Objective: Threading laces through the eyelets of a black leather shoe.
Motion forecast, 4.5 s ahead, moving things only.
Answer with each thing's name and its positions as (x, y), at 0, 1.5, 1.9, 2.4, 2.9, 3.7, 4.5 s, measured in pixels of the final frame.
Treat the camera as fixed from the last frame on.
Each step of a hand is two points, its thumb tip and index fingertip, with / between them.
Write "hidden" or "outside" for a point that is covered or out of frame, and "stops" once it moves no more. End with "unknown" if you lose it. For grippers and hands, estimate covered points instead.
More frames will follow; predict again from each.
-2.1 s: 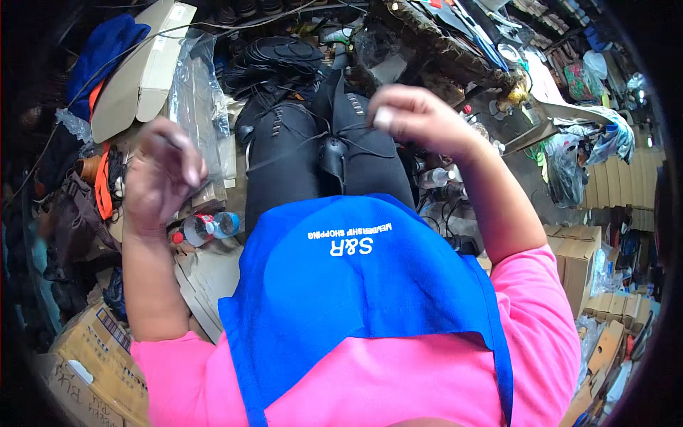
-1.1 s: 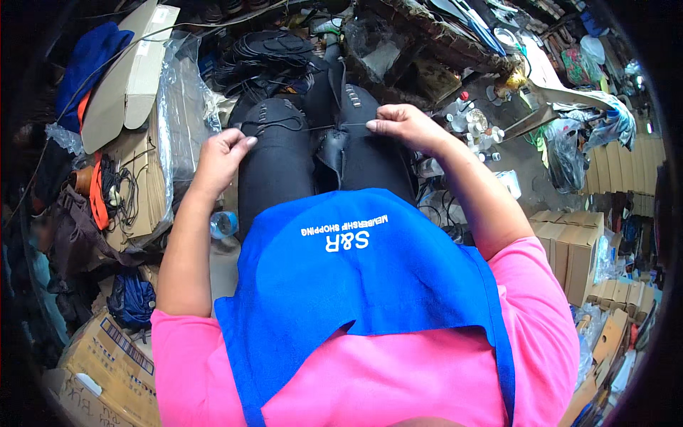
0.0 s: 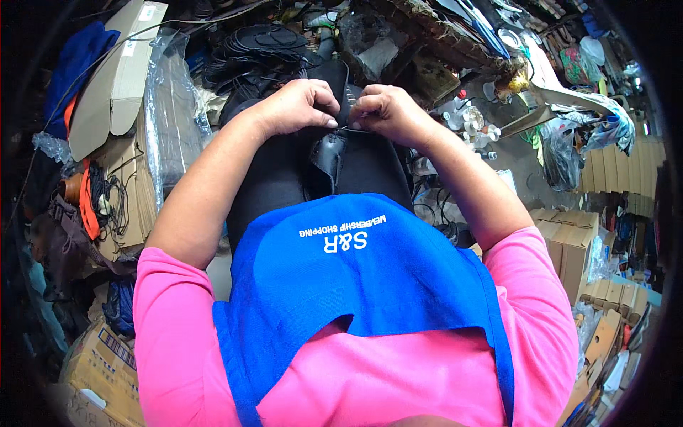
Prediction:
black leather shoe: (332, 133) (329, 133) (329, 134) (329, 133) (329, 134) (326, 133) (318, 134)
thin black lace: (347, 128) (343, 132) (343, 133) (343, 132) (337, 131) (333, 120) (324, 138)
left hand: (330, 128)/(332, 116) (331, 129)/(334, 122) (332, 130)/(325, 126) (334, 127)/(330, 125) (328, 131)/(337, 122) (324, 124)/(330, 109) (184, 136)/(191, 153)
right hand: (360, 125)/(354, 119) (356, 136)/(353, 130) (361, 135)/(354, 129) (354, 136)/(354, 130) (356, 146)/(347, 138) (345, 133)/(345, 132) (397, 66)/(372, 71)

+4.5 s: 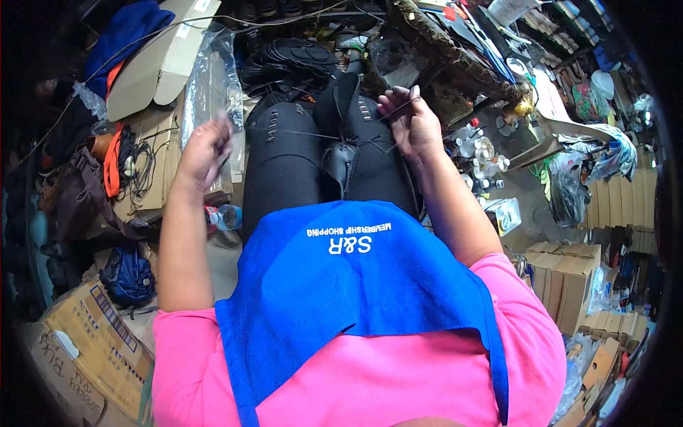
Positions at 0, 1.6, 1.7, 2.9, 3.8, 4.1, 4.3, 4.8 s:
black leather shoe: (340, 139) (349, 145) (348, 146) (350, 144) (358, 146) (358, 145) (358, 146) (349, 143)
thin black lace: (347, 140) (369, 140) (369, 141) (365, 147) (367, 148) (367, 146) (366, 146) (337, 132)
left hand: (223, 116)/(226, 133) (342, 185)/(342, 150) (340, 183)/(338, 149) (352, 128)/(355, 120) (362, 132)/(371, 128) (352, 138)/(368, 127) (351, 139)/(368, 128) (244, 117)/(252, 104)
right hand: (417, 86)/(394, 88) (361, 127)/(375, 121) (357, 126)/(371, 121) (386, 151)/(374, 137) (380, 157)/(376, 146) (385, 150)/(374, 142) (379, 147)/(371, 141) (377, 157)/(364, 145)

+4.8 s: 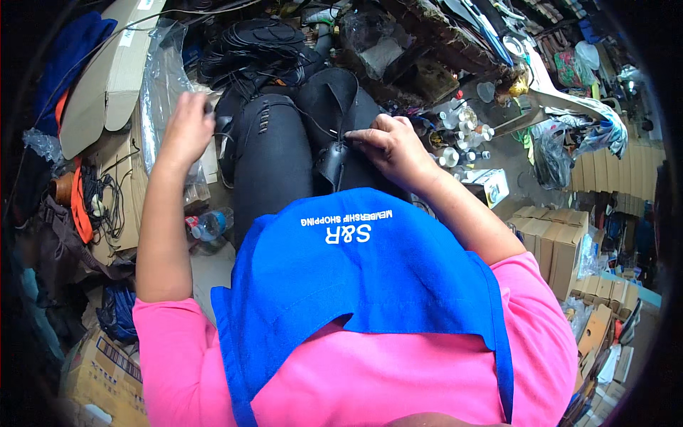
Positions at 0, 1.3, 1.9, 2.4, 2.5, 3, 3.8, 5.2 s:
thin black lace: (318, 126) (338, 138) (337, 138) (338, 136) (337, 136) (336, 135) (352, 134) (324, 152)
left hand: (211, 122)/(217, 105) (299, 137)/(316, 130) (308, 138)/(325, 131) (318, 140)/(319, 128) (319, 140)/(318, 130) (311, 134)/(308, 127) (314, 133)/(317, 126) (104, 198)/(120, 192)
right hand: (364, 151)/(350, 139) (376, 136)/(350, 130) (371, 142)/(348, 133) (354, 145)/(347, 128) (351, 144)/(346, 129) (349, 137)/(361, 137) (385, 111)/(388, 101) (432, 109)/(419, 116)

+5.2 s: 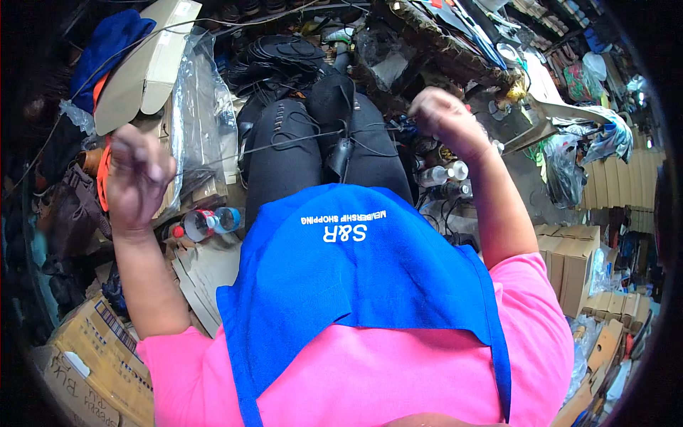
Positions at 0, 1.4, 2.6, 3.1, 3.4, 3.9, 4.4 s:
thin black lace: (326, 135) (354, 134) (343, 134) (340, 136) (340, 132) (344, 137) (366, 138)
left hand: (136, 152)/(150, 154) (337, 132)/(342, 117) (335, 134)/(343, 122) (298, 157)/(306, 131) (252, 100)/(254, 118) (227, 99)/(237, 117) (348, 180)/(331, 138)
right hand: (427, 107)/(417, 115) (370, 132)/(365, 125) (360, 143)/(356, 139) (363, 146)/(367, 133) (406, 88)/(389, 97) (421, 118)/(413, 132) (349, 124)/(356, 83)

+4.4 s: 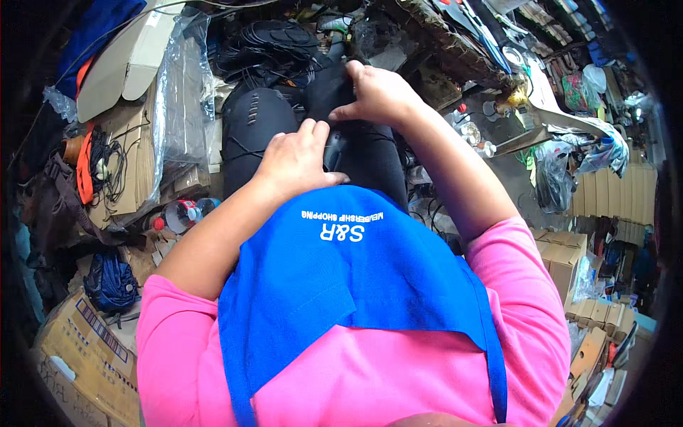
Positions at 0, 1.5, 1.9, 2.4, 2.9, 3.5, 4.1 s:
thin black lace: (357, 132) (360, 132) (352, 138) (350, 136) (350, 133) (341, 136) (326, 124)
left hand: (336, 176)/(320, 131) (343, 122)/(350, 95) (340, 118)/(348, 108) (334, 116)/(349, 115) (337, 125)/(353, 117) (289, 151)/(303, 126) (289, 132)/(303, 124)
right hand: (340, 116)/(351, 74) (389, 144)/(398, 143) (375, 144)/(366, 132) (369, 149)/(363, 136) (374, 142)/(361, 131) (364, 141)/(357, 129) (371, 148)/(351, 132)

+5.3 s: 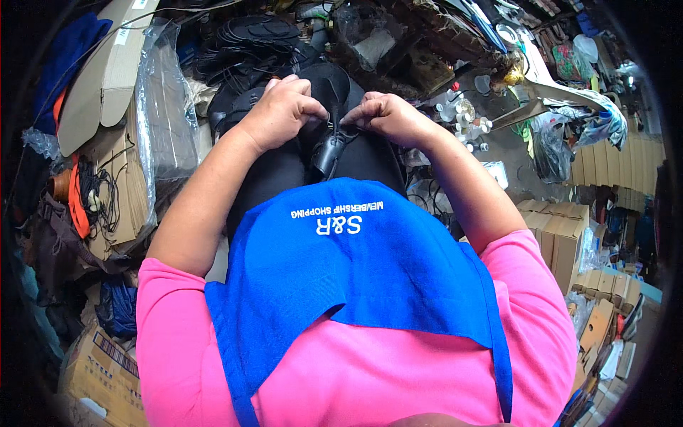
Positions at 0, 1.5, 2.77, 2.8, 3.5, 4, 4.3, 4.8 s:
thin black lace: (339, 128) (334, 127) (336, 127) (336, 128) (334, 130) (332, 125) (342, 126) (358, 138)
left hand: (310, 119)/(322, 116) (297, 125)/(312, 118) (304, 129)/(314, 120) (305, 128)/(314, 119) (323, 128)/(325, 118) (301, 126)/(299, 119) (309, 122)/(312, 116) (323, 127)/(312, 123)
right hand: (361, 129)/(342, 124) (369, 126)/(347, 121) (356, 135)/(345, 121) (355, 135)/(345, 121) (341, 130)/(344, 128) (358, 130)/(360, 126) (361, 138)/(362, 131) (406, 145)/(407, 133)

